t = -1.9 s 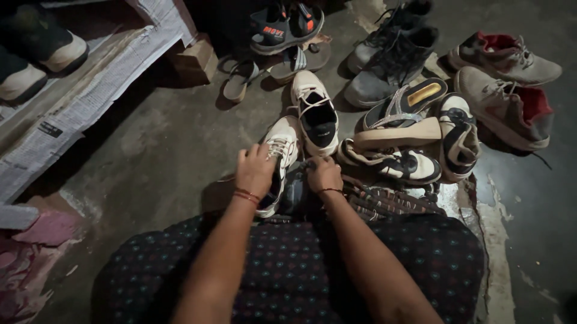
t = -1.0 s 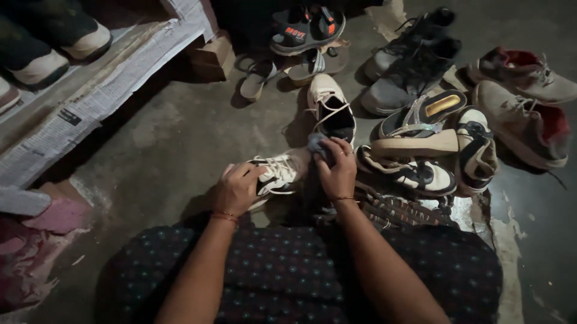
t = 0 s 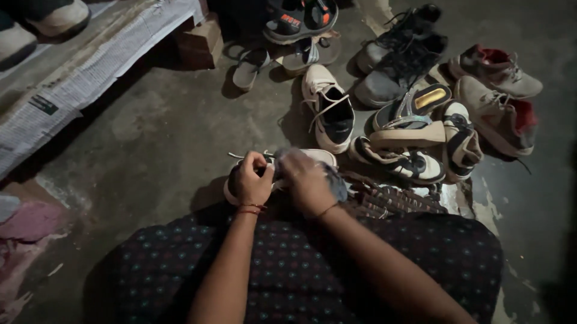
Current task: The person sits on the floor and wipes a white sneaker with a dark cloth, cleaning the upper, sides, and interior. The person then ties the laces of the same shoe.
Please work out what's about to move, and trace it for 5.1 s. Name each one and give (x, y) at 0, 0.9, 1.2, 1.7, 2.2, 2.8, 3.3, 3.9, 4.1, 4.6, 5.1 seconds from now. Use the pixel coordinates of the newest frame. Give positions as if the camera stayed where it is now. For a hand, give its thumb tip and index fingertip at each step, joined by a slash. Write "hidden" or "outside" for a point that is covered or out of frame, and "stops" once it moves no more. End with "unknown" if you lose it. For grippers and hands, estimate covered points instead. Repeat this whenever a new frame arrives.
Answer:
dark blue-grey cloth: (326, 180) (330, 175) (316, 172) (314, 174) (333, 179) (337, 162) (289, 141) (318, 192) (326, 170) (277, 154) (352, 189)
left hand: (272, 166)/(264, 164) (274, 167)/(263, 167) (273, 167)/(263, 167) (274, 167)/(264, 168) (264, 172)/(259, 153) (250, 173)/(244, 151) (265, 171)/(246, 163) (268, 165)/(257, 166) (265, 167)/(254, 165) (260, 175)/(249, 166) (260, 173)/(253, 170)
right hand: (294, 179)/(284, 158) (339, 167)/(332, 150) (311, 186)/(298, 164) (312, 183)/(297, 162) (349, 171)/(347, 151) (341, 163)/(345, 137) (299, 157)/(288, 131) (331, 206)/(309, 198) (318, 158)/(294, 146) (282, 160)/(261, 145) (336, 187)/(313, 185)

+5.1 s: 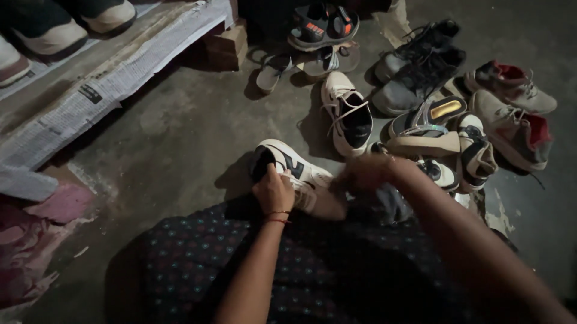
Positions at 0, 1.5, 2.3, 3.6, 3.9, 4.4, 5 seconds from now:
white sneaker with black trim: (298, 180) (300, 174) (290, 173) (288, 174) (288, 172) (294, 173) (285, 178)
dark blue-grey cloth: (374, 193) (370, 201) (365, 201) (336, 190) (341, 189) (350, 194) (375, 193)
left hand: (283, 173)/(276, 170) (279, 162)/(266, 160) (298, 213)/(302, 164) (295, 205)/(303, 165) (294, 202)/(302, 165) (301, 204)/(302, 162) (356, 185)/(357, 176)
right hand: (359, 191)/(335, 187) (380, 190)/(356, 187) (332, 211)/(321, 194) (336, 198)/(321, 192) (316, 174)/(310, 169) (355, 185)/(351, 177) (392, 157)/(383, 159)

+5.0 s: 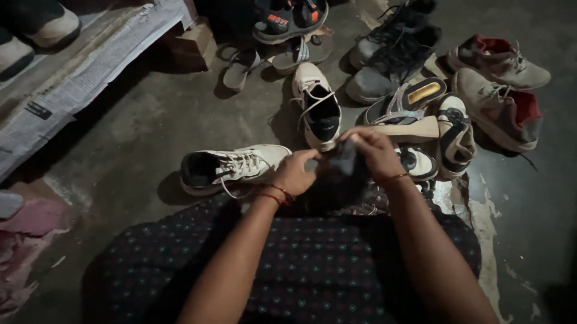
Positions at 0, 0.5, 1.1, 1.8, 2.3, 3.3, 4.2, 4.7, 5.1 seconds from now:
white sneaker with black trim: (234, 168) (234, 168) (234, 168) (237, 166) (240, 167) (250, 162) (244, 153) (248, 154) (245, 148)
dark blue-grey cloth: (339, 176) (334, 163) (326, 179) (325, 172) (321, 177) (313, 178) (302, 175) (293, 162) (302, 182)
left hand: (321, 169)/(322, 160) (320, 153)/(313, 132) (306, 135)/(305, 132) (226, 154)/(224, 154) (227, 164)/(220, 162) (236, 155)/(239, 146) (238, 155)/(243, 148) (237, 156)/(242, 148) (230, 149)/(232, 144)
right hand: (352, 137)/(343, 140) (360, 129)/(352, 130) (337, 165)/(333, 163) (319, 157)/(327, 138) (318, 167)/(323, 148) (278, 175)/(273, 149) (269, 150)/(259, 137) (283, 139)/(273, 128) (266, 181)/(263, 164)

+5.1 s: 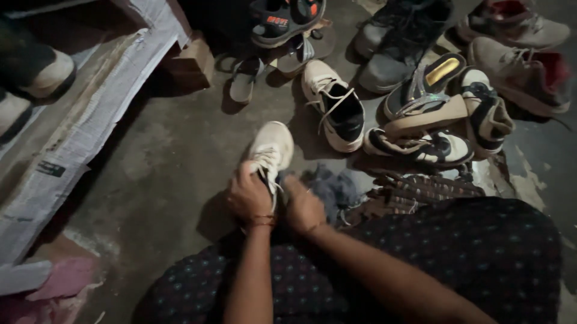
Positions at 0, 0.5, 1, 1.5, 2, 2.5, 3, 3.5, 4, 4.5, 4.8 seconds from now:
white sneaker with black trim: (267, 167) (266, 165) (262, 163) (263, 162) (261, 165) (263, 163) (248, 174) (239, 167) (247, 167) (232, 159) (232, 168)
dark blue-grey cloth: (330, 189) (331, 183) (331, 181) (330, 175) (299, 169) (297, 160) (313, 194) (304, 180) (260, 144) (296, 184) (300, 186)
left hand: (252, 171)/(253, 164) (260, 169)/(257, 160) (258, 169)/(255, 160) (259, 166)/(254, 158) (261, 168)/(255, 161) (260, 166)/(257, 159) (218, 174)/(220, 171) (220, 175)/(215, 171) (217, 171)/(217, 166) (209, 170)/(206, 162) (219, 166)/(215, 153)
right hand: (292, 195)/(286, 177) (294, 179)/(287, 160) (288, 174)/(282, 150) (294, 169)/(286, 147) (283, 141)/(272, 125) (276, 124)/(270, 113) (286, 220)/(266, 204) (250, 170)/(239, 149) (252, 150)/(247, 129) (295, 198)/(274, 176) (281, 201)/(260, 181)

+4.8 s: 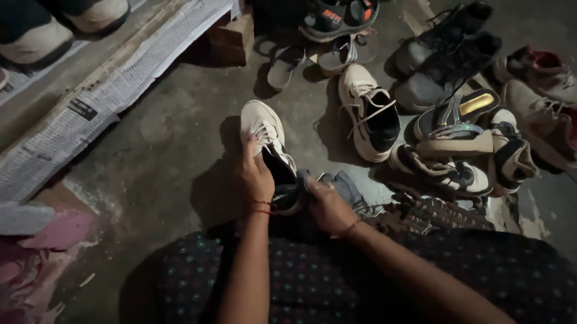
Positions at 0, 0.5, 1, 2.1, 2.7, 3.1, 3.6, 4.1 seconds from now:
white sneaker with black trim: (270, 155) (276, 153) (273, 157) (281, 154) (280, 155) (281, 156) (278, 154) (291, 158)
dark blue-grey cloth: (335, 189) (333, 190) (331, 194) (365, 204) (356, 202) (359, 202) (362, 201) (349, 194)
left hand: (258, 150)/(258, 136) (265, 148)/(265, 135) (268, 148)/(268, 137) (305, 178)/(304, 170) (309, 172)/(309, 164) (307, 171)/(307, 162) (307, 172)/(308, 163) (318, 185)/(311, 167)
right hand: (312, 200)/(297, 175) (323, 203)/(303, 178) (328, 209)/(311, 194) (319, 211)/(320, 181) (301, 221)/(317, 184) (308, 215)/(319, 177) (311, 213)/(321, 174) (337, 191)/(352, 174)

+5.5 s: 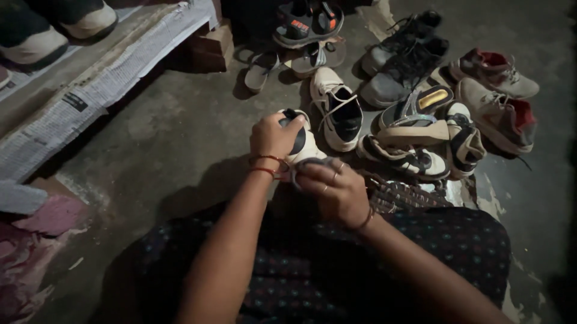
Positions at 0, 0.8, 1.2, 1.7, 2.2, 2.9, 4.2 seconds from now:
white sneaker with black trim: (296, 144) (299, 149) (311, 146) (293, 134) (293, 140) (274, 134) (263, 119)
dark blue-grey cloth: (308, 180) (325, 170) (349, 158) (343, 147) (340, 117) (302, 109) (281, 115)
left hand: (300, 116)/(286, 117) (307, 118)/(292, 117) (315, 112)/(308, 120) (321, 133)/(304, 126) (307, 122)/(294, 125) (274, 113)/(267, 118) (252, 108)/(247, 115)
right hand: (321, 182)/(307, 177) (338, 170)/(324, 154) (360, 168)/(353, 143) (353, 145)/(343, 119) (338, 136)/(345, 98) (302, 131)/(298, 100) (282, 137)/(283, 107)

